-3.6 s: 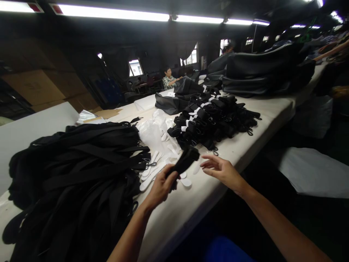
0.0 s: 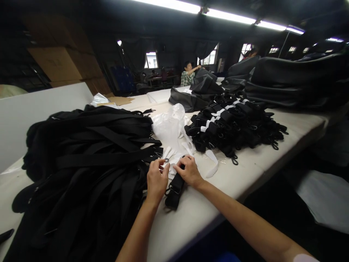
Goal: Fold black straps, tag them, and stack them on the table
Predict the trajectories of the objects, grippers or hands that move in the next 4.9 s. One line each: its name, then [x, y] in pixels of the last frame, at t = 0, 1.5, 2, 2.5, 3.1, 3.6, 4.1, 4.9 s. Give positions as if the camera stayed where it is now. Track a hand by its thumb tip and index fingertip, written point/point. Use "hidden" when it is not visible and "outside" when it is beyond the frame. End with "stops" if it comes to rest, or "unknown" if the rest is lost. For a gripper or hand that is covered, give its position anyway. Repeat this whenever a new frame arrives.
black strap with buckle and hooks: [176, 187] [181, 183] [180, 176] [178, 170] [181, 168] [238, 96] hidden hidden
white paper tag strip: [172, 170] [176, 168] [174, 166] [173, 164] [176, 163] [232, 93] hidden hidden
black strap with buckle and hooks: hidden hidden hidden hidden hidden hidden [113, 159] [137, 185]
left hand: [168, 163]/[168, 162] [181, 167]/[176, 167] unknown

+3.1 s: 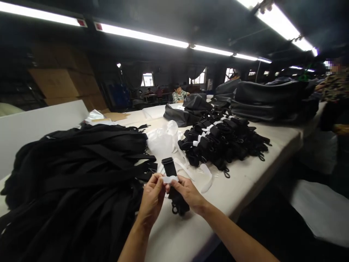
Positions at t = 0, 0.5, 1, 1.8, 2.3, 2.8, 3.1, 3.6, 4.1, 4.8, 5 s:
black strap with buckle and hooks: [174, 185] [223, 115] hidden hidden hidden hidden hidden hidden hidden hidden hidden
white paper tag strip: [170, 179] [217, 112] hidden hidden hidden hidden hidden hidden hidden hidden hidden
black strap with buckle and hooks: hidden hidden [105, 179] [130, 205] [164, 240] hidden outside [207, 209] [207, 220] [210, 241] [212, 245]
left hand: [164, 178]/[163, 179] [163, 174]/[162, 177] [166, 179]/[163, 183] [163, 180]/[160, 180] [137, 223]/[162, 201] unknown
right hand: [173, 180]/[167, 183] [223, 107]/[224, 110] [126, 185]/[120, 175] unknown

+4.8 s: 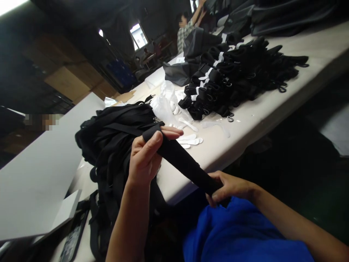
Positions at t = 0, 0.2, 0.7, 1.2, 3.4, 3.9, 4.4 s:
black strap with buckle and hooks: [183, 160] [181, 161] [229, 172] [225, 174] hidden [183, 135] [180, 144]
left hand: [161, 129]/[179, 134] [172, 139]/[182, 137] [233, 213]/[237, 206] [226, 187]/[205, 162] unknown
right hand: [213, 199]/[203, 192] [197, 181]/[189, 181] [228, 147]/[222, 137] [230, 161]/[216, 158] unknown

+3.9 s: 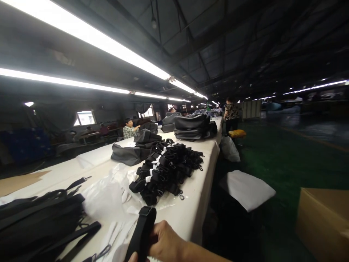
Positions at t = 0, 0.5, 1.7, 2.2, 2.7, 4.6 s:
black strap with buckle and hooks: [142, 234] [136, 257] [158, 238] [156, 239] outside outside
white paper tag strip: hidden [120, 247] [148, 249] [144, 250] [142, 258] [153, 256]
right hand: [137, 257]/[139, 256] [143, 251]/[143, 251] outside [145, 260]/[144, 251] [143, 254]/[143, 257] [150, 260]/[154, 256]

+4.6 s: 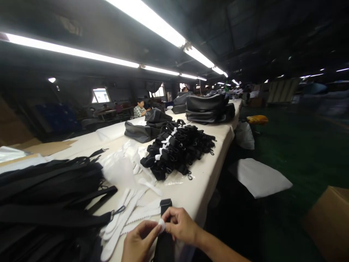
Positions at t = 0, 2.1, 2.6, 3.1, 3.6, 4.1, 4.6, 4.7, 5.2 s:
black strap with buckle and hooks: [165, 234] hidden hidden [167, 247] [169, 222] [175, 230] [197, 197] [198, 156] hidden
white paper tag strip: [161, 225] hidden hidden [161, 228] [174, 227] [174, 229] [190, 181] [193, 149] hidden

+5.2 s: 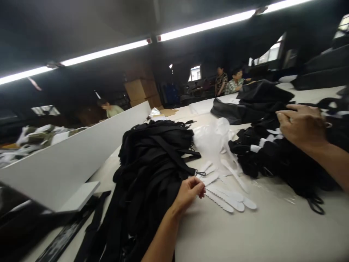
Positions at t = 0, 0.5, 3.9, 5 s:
black strap with buckle and hooks: [172, 153] [166, 148] hidden hidden
left hand: [206, 179]/[203, 185] [180, 225]/[181, 231] unknown
right hand: [277, 112]/[270, 115] [173, 160]/[175, 154] outside unknown

